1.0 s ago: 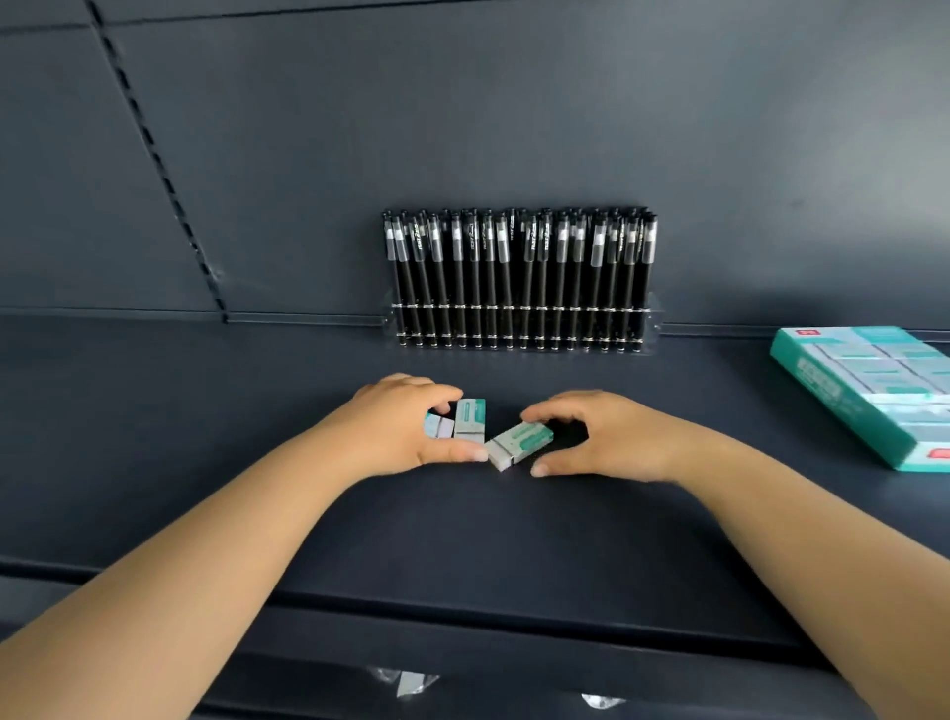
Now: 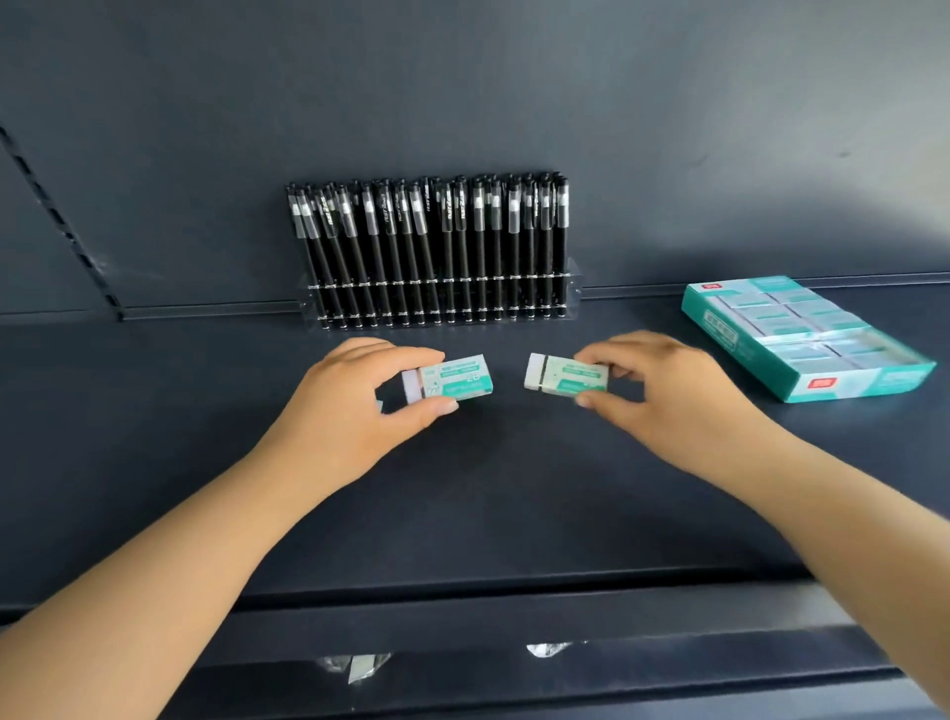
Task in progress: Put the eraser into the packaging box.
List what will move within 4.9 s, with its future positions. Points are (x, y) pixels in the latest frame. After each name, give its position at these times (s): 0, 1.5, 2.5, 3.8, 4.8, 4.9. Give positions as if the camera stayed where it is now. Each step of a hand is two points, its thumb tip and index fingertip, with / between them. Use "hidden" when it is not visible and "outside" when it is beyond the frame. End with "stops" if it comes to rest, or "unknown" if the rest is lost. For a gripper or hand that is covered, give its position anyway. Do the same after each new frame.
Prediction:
white eraser in teal sleeve: (448, 380) (764, 300) (820, 311) (861, 339) hidden hidden
white eraser in teal sleeve: (566, 376) (803, 347) stops
left hand: (447, 394)/(449, 342) (762, 314)/(770, 294) (849, 319)/(812, 279) (834, 346)/(778, 295) (344, 387)/(352, 382) (316, 409)/(317, 392)
right hand: (573, 390)/(562, 365) (798, 346)/(777, 326) (826, 326)/(805, 288) (858, 344)/(856, 315) (442, 395)/(439, 384) (397, 415)/(389, 387)

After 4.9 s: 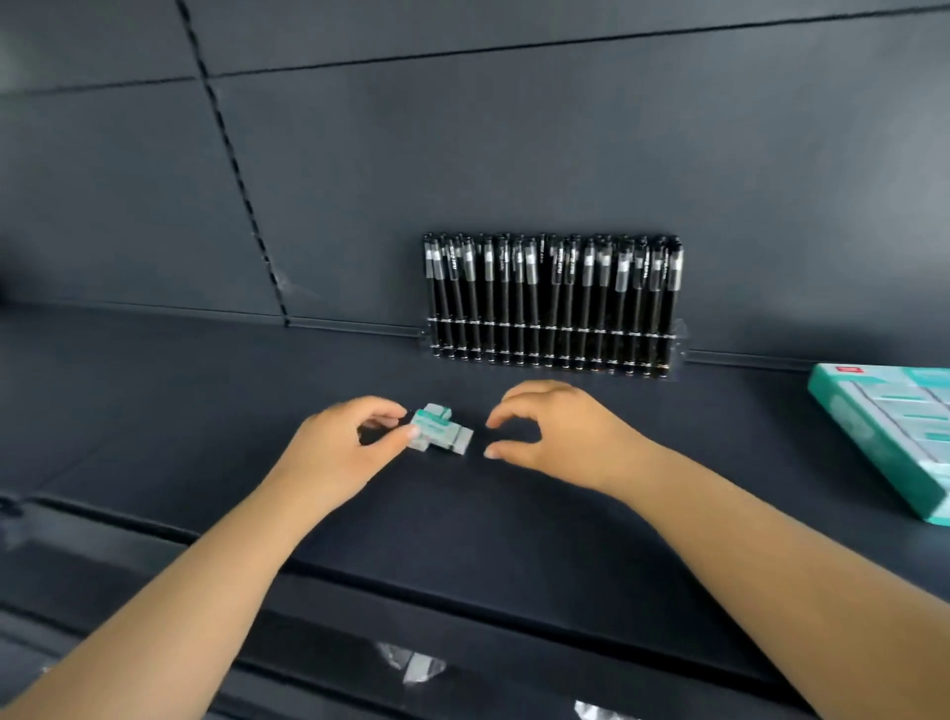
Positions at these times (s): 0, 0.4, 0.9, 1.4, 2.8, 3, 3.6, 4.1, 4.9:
white eraser in teal sleeve: (442, 430) (458, 427) (541, 460) (559, 457) outside outside outside outside outside
white eraser in teal sleeve: (427, 423) (422, 425) (444, 439) (501, 431) (890, 414) (923, 391) (892, 412) (898, 415) outside
left hand: (412, 428)/(416, 413) (420, 442)/(411, 405) (444, 447)/(453, 415) (512, 447)/(512, 426) (903, 424)/(898, 411) (946, 399)/(917, 382) (910, 422)/(884, 396) (909, 425)/(883, 395) outside
right hand: (477, 446)/(476, 420) (453, 437)/(469, 426) (535, 443)/(564, 456) (583, 477)/(566, 460) outside outside outside outside outside

